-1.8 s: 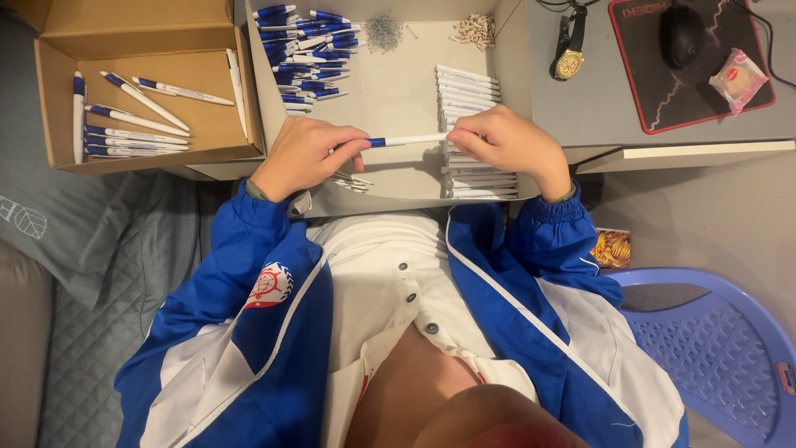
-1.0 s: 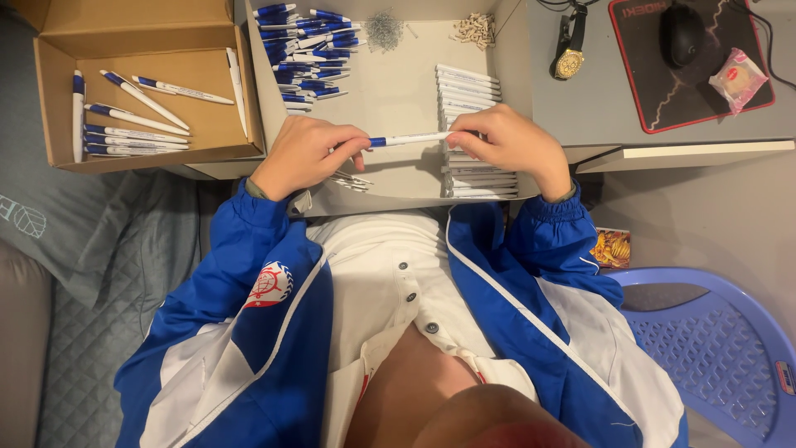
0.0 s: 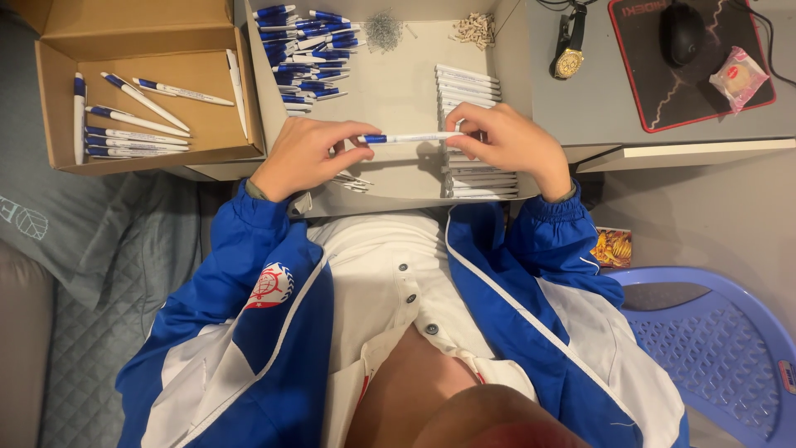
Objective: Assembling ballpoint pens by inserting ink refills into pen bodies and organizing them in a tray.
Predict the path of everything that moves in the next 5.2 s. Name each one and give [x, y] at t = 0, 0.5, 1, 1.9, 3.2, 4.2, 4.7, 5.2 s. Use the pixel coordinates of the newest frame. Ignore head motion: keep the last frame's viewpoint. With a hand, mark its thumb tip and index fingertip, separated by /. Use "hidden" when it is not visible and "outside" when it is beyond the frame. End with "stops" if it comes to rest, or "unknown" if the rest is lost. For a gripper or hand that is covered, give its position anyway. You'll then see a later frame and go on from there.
left hand: [369, 147]/[377, 133] [367, 150]/[372, 132] [364, 148]/[371, 134] [365, 144]/[371, 142] [369, 150]/[376, 130] [365, 143]/[371, 138] [367, 143]/[368, 145] [367, 140]/[365, 150]
right hand: [452, 139]/[452, 133] [453, 131]/[452, 142] [453, 129]/[461, 147] [452, 136]/[452, 137] [454, 131]/[453, 132] [454, 126]/[456, 144] [453, 131]/[451, 138] [452, 136]/[452, 135]

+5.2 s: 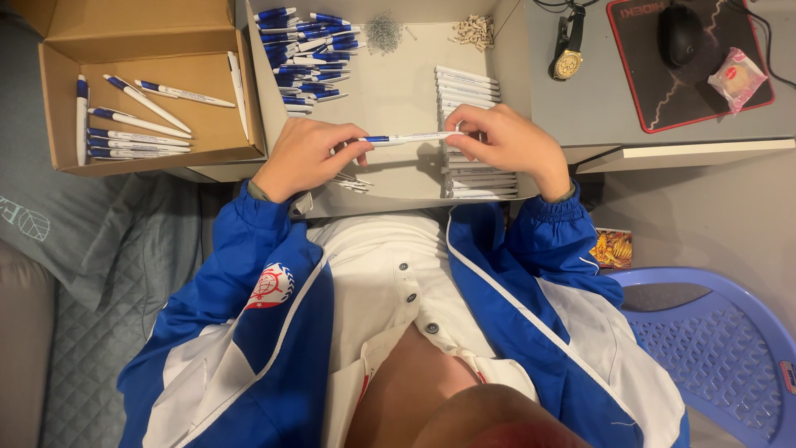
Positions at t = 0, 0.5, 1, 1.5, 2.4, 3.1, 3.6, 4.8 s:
left hand: [367, 141]/[365, 151] [367, 140]/[362, 157] [366, 140]/[362, 159] [368, 151]/[369, 124] [366, 145]/[369, 136] [364, 142]/[369, 145] [366, 139]/[370, 148] [363, 142]/[370, 133]

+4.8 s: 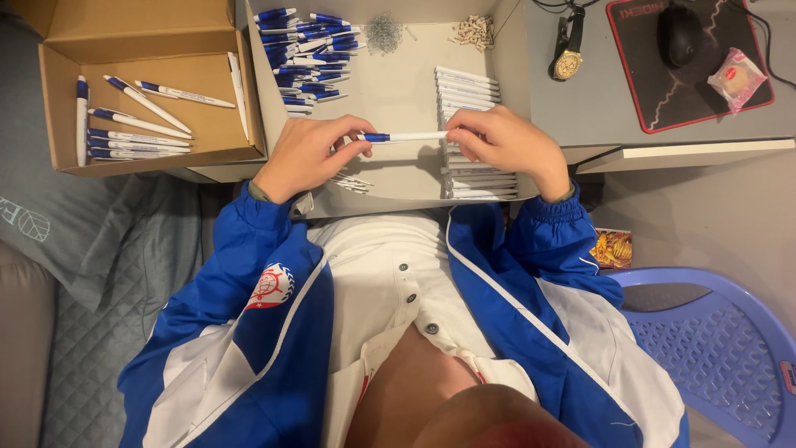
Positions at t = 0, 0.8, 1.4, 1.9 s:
white ballpoint pen with blue grip: [409, 136] [412, 136] [413, 131] [421, 123]
left hand: [363, 142]/[370, 133] [364, 136]/[371, 134] [384, 148]/[393, 121] [399, 124]/[399, 124]

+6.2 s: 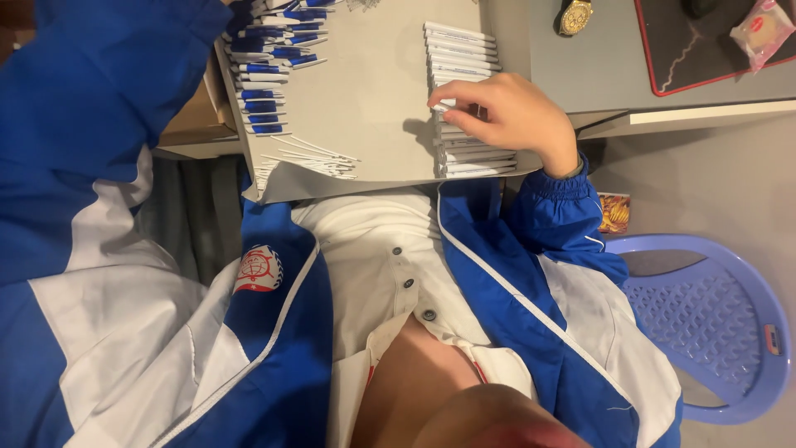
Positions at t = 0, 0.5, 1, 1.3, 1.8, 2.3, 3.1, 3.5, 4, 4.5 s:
right hand: [448, 113]/[433, 108] [449, 117]/[433, 110] [452, 114]/[432, 105] [452, 119]/[432, 107] [443, 116]/[424, 112] [430, 117]/[417, 115] [427, 112]/[441, 105] [424, 106]/[426, 95] [422, 106]/[439, 97] [422, 112]/[436, 102]

